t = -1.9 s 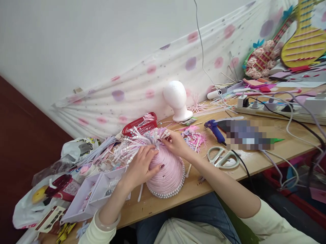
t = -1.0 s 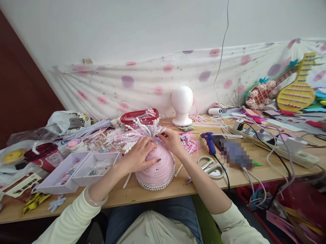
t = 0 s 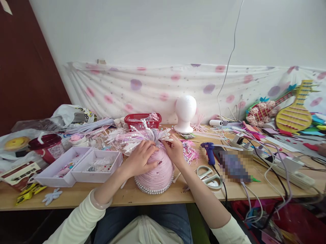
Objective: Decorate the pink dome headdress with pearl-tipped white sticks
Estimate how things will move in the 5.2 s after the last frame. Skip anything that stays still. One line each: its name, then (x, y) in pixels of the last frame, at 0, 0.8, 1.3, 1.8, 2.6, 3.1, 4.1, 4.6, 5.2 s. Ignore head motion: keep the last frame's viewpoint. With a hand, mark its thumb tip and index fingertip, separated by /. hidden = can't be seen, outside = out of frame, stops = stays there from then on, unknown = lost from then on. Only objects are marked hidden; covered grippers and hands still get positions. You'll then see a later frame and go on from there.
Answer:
thin wooden stick with white tips: (178, 176) (178, 176) (178, 176) (180, 172) (189, 142) (182, 132) (193, 161) (189, 169) (189, 168)
left hand: (156, 161)/(158, 152) (165, 139)/(174, 136) (167, 135)/(171, 136) unknown
right hand: (163, 139)/(161, 142) (163, 140)/(160, 140) (163, 140)/(161, 139) (188, 168)/(184, 171) (193, 134)/(187, 150) (179, 125)/(178, 142) (193, 149)/(184, 163) (190, 159)/(179, 166) (189, 154)/(181, 166)

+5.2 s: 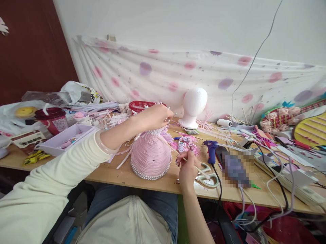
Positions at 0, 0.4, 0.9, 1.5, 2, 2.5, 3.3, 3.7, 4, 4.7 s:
thin wooden stick with white tips: (187, 161) (194, 162) (185, 156) (184, 157) (182, 162) (179, 167) (189, 168) (191, 163) (193, 165) (217, 176)
right hand: (189, 148)/(179, 159) (197, 148)/(188, 158) (184, 145)/(176, 147) (183, 146)/(175, 148) (182, 150)/(171, 153) (180, 159)/(169, 160) (188, 153)/(179, 157) (185, 157)/(186, 157) (193, 161)/(189, 164) (212, 156)/(199, 164)

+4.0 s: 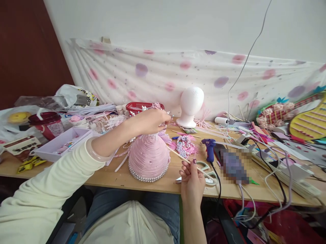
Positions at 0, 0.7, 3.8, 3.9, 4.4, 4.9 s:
thin wooden stick with white tips: (191, 165) (214, 175) (187, 160) (181, 157) (179, 159) (175, 163)
left hand: (164, 125)/(165, 127) (163, 124)/(164, 126) (163, 122)/(165, 124) (163, 122)/(164, 124) (161, 122)/(162, 123) (160, 121)/(159, 123)
right hand: (191, 160)/(188, 164) (209, 155)/(197, 164) (172, 141)/(172, 152) (170, 141)/(172, 154) (168, 146)/(174, 160) (168, 150)/(174, 164)

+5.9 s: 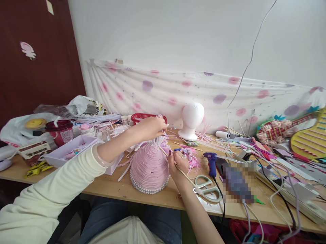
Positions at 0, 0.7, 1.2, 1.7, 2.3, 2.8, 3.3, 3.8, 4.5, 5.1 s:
thin wooden stick with white tips: (181, 171) (182, 137) (179, 134) (180, 142) (181, 145) (181, 149) (188, 145) (183, 144) (182, 145) (189, 145)
left hand: (163, 133)/(164, 133) (161, 165)/(166, 167) (158, 159)/(161, 151) (159, 158)/(160, 150) (157, 158)/(160, 150) (159, 161)/(159, 164) (154, 153)/(158, 155) (156, 158)/(159, 158) (157, 161)/(159, 158) (155, 160)/(158, 159)
right hand: (171, 153)/(171, 165) (167, 134)/(172, 143) (166, 134)/(173, 141) (171, 137)/(175, 145) (170, 138)/(175, 147) (171, 140)/(175, 149) (180, 134)/(183, 147) (173, 138)/(178, 147) (173, 138)/(177, 148) (185, 134)/(182, 147)

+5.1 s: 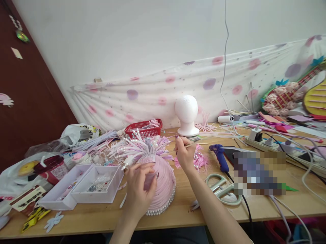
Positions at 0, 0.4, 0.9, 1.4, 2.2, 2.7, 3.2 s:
thin wooden stick with white tips: (184, 147) (183, 139) (180, 133) (196, 160) (150, 183) (192, 172) (196, 161)
left hand: (151, 175)/(153, 173) (150, 181)/(150, 184) (135, 182)/(141, 179) (131, 182)/(130, 180) (123, 187)/(132, 178) (112, 183)/(116, 179) (110, 179)/(115, 178)
right hand: (176, 136)/(178, 151) (177, 129)/(172, 139) (174, 132)/(175, 141) (198, 144)/(182, 154) (150, 173)/(146, 181) (188, 160)/(185, 165) (188, 161)/(191, 158)

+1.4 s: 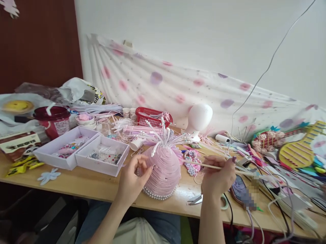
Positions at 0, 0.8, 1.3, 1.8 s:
thin wooden stick with white tips: (224, 169) (185, 176) (220, 179) (203, 166)
left hand: (149, 166)/(148, 163) (151, 169)/(152, 162) (134, 161)/(133, 158) (135, 157)/(134, 156)
right hand: (232, 158)/(209, 160) (186, 167)/(176, 172) (220, 168)/(210, 170) (196, 164)/(197, 162)

